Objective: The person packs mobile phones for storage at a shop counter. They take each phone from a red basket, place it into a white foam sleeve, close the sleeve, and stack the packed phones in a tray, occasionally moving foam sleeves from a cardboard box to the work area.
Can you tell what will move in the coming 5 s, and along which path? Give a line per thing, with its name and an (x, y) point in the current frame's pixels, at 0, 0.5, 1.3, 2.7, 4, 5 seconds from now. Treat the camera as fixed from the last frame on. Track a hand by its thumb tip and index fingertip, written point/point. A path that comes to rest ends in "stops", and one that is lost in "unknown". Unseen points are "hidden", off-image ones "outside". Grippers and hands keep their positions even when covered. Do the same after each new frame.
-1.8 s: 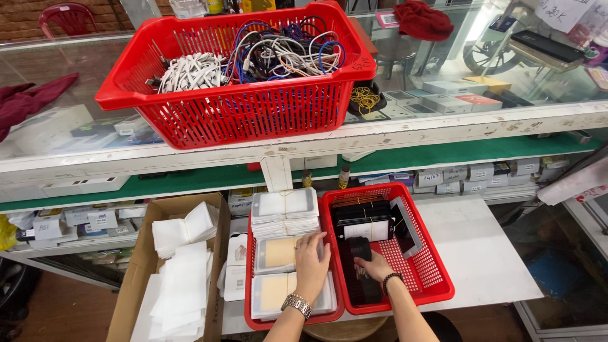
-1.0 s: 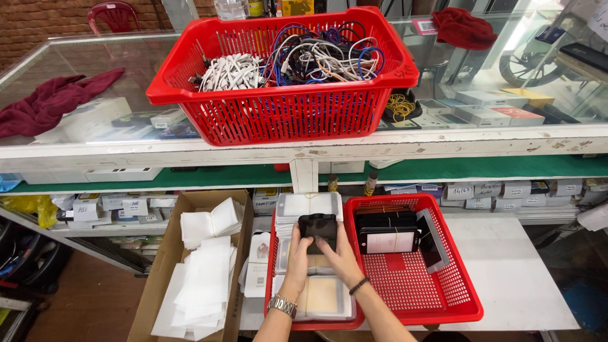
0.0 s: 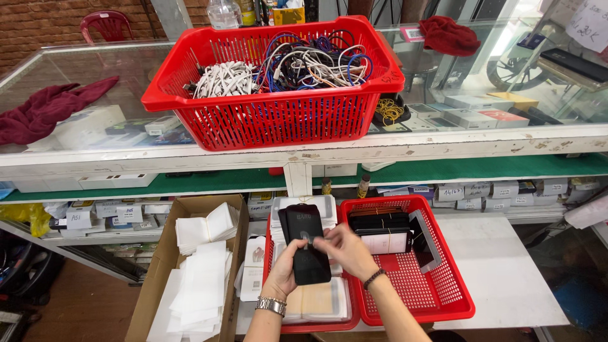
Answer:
stack of black glass screen protectors: (307, 245) (315, 248) (315, 246) (316, 243) (319, 236) (302, 228)
left hand: (303, 241)/(315, 241) (308, 248)/(312, 242) (298, 237)/(305, 238) (293, 234)/(296, 234) (306, 225)/(303, 222) (318, 217)/(290, 223)
right hand: (316, 245)/(327, 239) (336, 234)/(338, 233) (338, 233)/(337, 229) (345, 228)/(337, 226) (323, 220)/(320, 212) (307, 254)/(332, 222)

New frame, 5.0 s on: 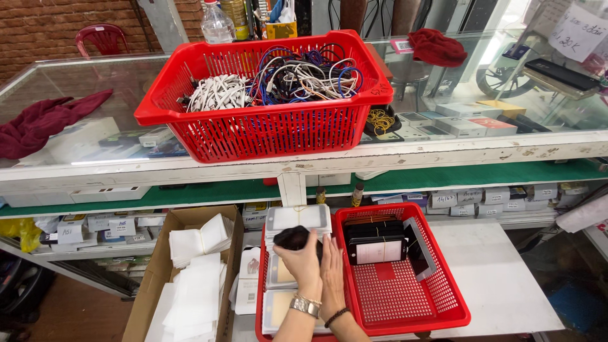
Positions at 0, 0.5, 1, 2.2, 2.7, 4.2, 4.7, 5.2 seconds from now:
stack of black glass screen protectors: (297, 241) (317, 234) (327, 235) (312, 246) (320, 251) (376, 253) stops
yellow rubber band: hidden hidden hidden (333, 235) hidden hidden (380, 251) (380, 251)
left hand: (313, 230)/(285, 235) (313, 219)/(307, 225) (335, 224)/(342, 232) (309, 241)/(330, 232) (320, 260)/(320, 253) (273, 244)/(269, 242) (260, 248)/(262, 245) (265, 245)/(260, 242)
right hand: (302, 267)/(327, 234) (343, 258)/(340, 220) (370, 188)/(375, 186) (337, 234)/(340, 234) (313, 263)/(312, 260) (350, 224)/(353, 215) (304, 258)/(324, 248) (300, 256)/(303, 238)

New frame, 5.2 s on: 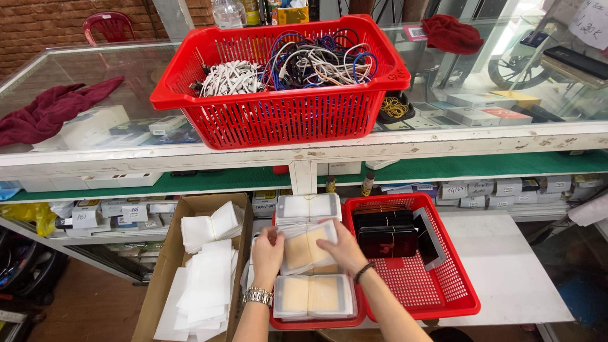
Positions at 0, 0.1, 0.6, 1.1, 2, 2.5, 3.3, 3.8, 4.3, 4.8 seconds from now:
bundle of sleeved screen protectors: (308, 248) (312, 240) (321, 245) (344, 255) (332, 252) (337, 253) (329, 234) (321, 232) stops
yellow rubber band: (310, 248) (313, 240) (318, 233) (360, 210) hidden hidden hidden hidden hidden hidden
yellow-backed screen protector: hidden hidden hidden hidden hidden (337, 256) (329, 246) (339, 243) (402, 252) (398, 275)
white foam sleeve: hidden hidden hidden hidden hidden (335, 257) (328, 245) (335, 250) (319, 248) (317, 251)
left hand: (282, 230)/(276, 228) (289, 223)/(278, 214) (323, 246)/(321, 233) (346, 258)/(343, 236) (326, 245)/(320, 237) (319, 236)/(316, 234) (325, 220)/(324, 222) (345, 237)/(342, 233) (322, 226)/(321, 229) (317, 234)/(315, 228)
right hand: (318, 242)/(320, 224) (321, 232)/(323, 209) (322, 237)/(327, 233) (357, 211)/(358, 212) (393, 128)/(404, 118) (335, 245)/(338, 236) (331, 232)/(329, 230) (357, 222)/(356, 214) (434, 236)/(435, 239) (327, 224)/(325, 216)

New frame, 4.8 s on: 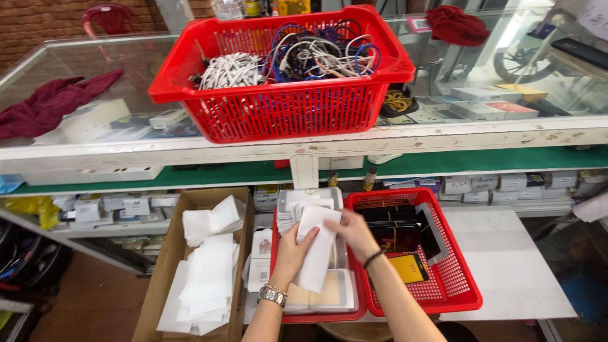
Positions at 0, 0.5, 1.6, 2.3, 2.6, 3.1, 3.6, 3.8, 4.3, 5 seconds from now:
white foam sleeve: (315, 248) (201, 281) (208, 275) (208, 275) hidden hidden hidden hidden hidden hidden
yellow-backed screen protector with black logo: hidden (316, 242) (390, 215) (399, 271) stops
white foam sleeve: hidden (317, 238) (333, 268) (298, 225) (215, 258) (213, 270) (213, 270) (213, 270) (213, 270) hidden
yellow-backed screen protector: hidden hidden (326, 227) (326, 227) (321, 237) (326, 226) (337, 227) (360, 226) (396, 262) (409, 278)
white foam sleeve: hidden hidden (326, 225) (326, 225) (322, 236) (328, 225) (333, 237) (344, 255) (284, 231) (195, 273)
left hand: (316, 230)/(314, 225) (210, 262)/(173, 249) (349, 260)/(345, 251) (293, 207)/(294, 208) (218, 234)/(201, 241) (270, 210)/(254, 197) (340, 223)/(342, 222) (356, 244)/(356, 243) (279, 211)/(275, 216) (245, 223)/(215, 205)
right hand: (326, 220)/(325, 212) (316, 237)/(332, 232) (413, 198)/(414, 195) (317, 240)/(314, 243) (325, 234)/(344, 231) (331, 222)/(335, 219) (351, 216)/(354, 204) (372, 200)/(368, 199) (411, 241)/(427, 235) (338, 231)/(351, 226)

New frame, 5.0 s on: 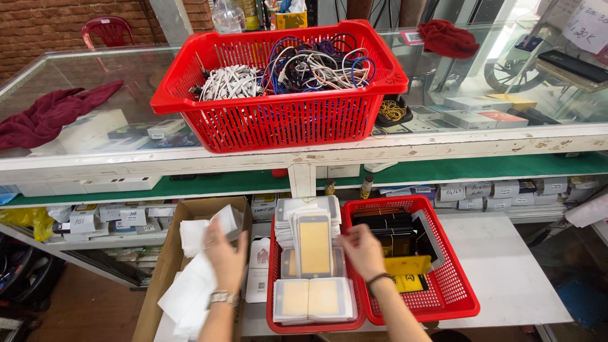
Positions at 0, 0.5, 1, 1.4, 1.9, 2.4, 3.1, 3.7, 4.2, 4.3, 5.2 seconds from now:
yellow-backed screen protector: (314, 245) (328, 234) (327, 244) (402, 252) (399, 269) (409, 286) (409, 286) (409, 286) hidden hidden hidden
white foam sleeve: (314, 244) (328, 233) (326, 248) (322, 254) (332, 249) (213, 276) (211, 285) (211, 285) hidden hidden hidden
yellow-backed screen protector: hidden hidden hidden hidden hidden (326, 246) (347, 230) (412, 238) (410, 281) stops
white foam sleeve: hidden hidden hidden hidden hidden (319, 245) (330, 230) (306, 272) (209, 277) stops
left hand: (246, 231)/(215, 214) (312, 212)/(305, 202) (334, 229)/(334, 231) (326, 231)/(327, 232) (330, 228)/(330, 227) (206, 256)/(185, 250) (322, 209)/(323, 210) (309, 251)/(311, 249) (232, 259)/(192, 237) (263, 239)/(227, 218) (323, 228)/(324, 231)
right hand: (339, 239)/(351, 234) (334, 229)/(335, 225) (346, 215)/(344, 209) (427, 225)/(426, 224) (425, 259)/(423, 250) (322, 241)/(338, 237) (335, 243)/(330, 236) (424, 217)/(432, 212) (376, 233)/(383, 231) (328, 238)/(342, 238) (333, 225)/(336, 220)

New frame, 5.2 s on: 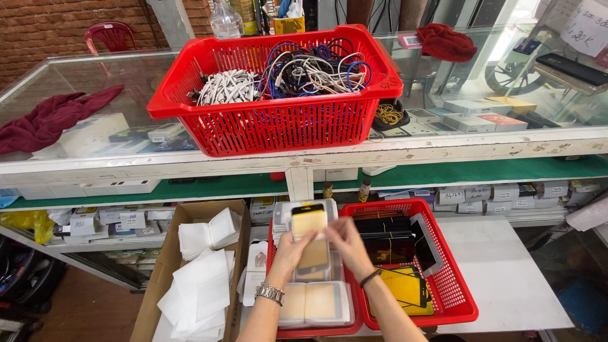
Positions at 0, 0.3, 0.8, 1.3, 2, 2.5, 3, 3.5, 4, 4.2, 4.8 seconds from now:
yellow-backed screen protector: (310, 239) (340, 236) (386, 287) (396, 283) (396, 283) (396, 283) hidden hidden hidden hidden hidden
white foam sleeve: (311, 247) (316, 263) (208, 264) (199, 284) (199, 284) (199, 284) (199, 284) hidden hidden hidden hidden
yellow-backed screen protector: hidden hidden (309, 252) (315, 249) (321, 238) (328, 239) (394, 271) (400, 287) stops
white foam sleeve: hidden hidden (309, 251) (314, 248) (321, 236) (325, 249) (259, 259) (203, 292) stops
yellow-backed screen protector: hidden hidden hidden hidden hidden hidden (319, 248) (312, 247) (320, 226) (309, 230) (388, 235)
white foam sleeve: hidden hidden hidden hidden hidden hidden (319, 247) (312, 246) (320, 225) (309, 229) (314, 273)
left hand: (316, 233)/(318, 236) (325, 256)/(325, 257) (214, 251)/(199, 254) (281, 230)/(268, 215) (320, 214)/(319, 211) (335, 236)/(332, 232) (252, 235)/(247, 235) (249, 245)/(212, 224) (307, 221)/(292, 210) (308, 212)/(313, 212) (327, 262)/(326, 261)
right hand: (327, 230)/(330, 225) (366, 206)/(363, 203) (398, 247)/(410, 238) (316, 240)/(321, 235) (324, 225)/(323, 220) (339, 214)/(339, 203) (416, 248)/(420, 247) (314, 251)/(333, 245) (329, 230)/(327, 226) (318, 246)/(316, 245) (414, 213)/(411, 211)

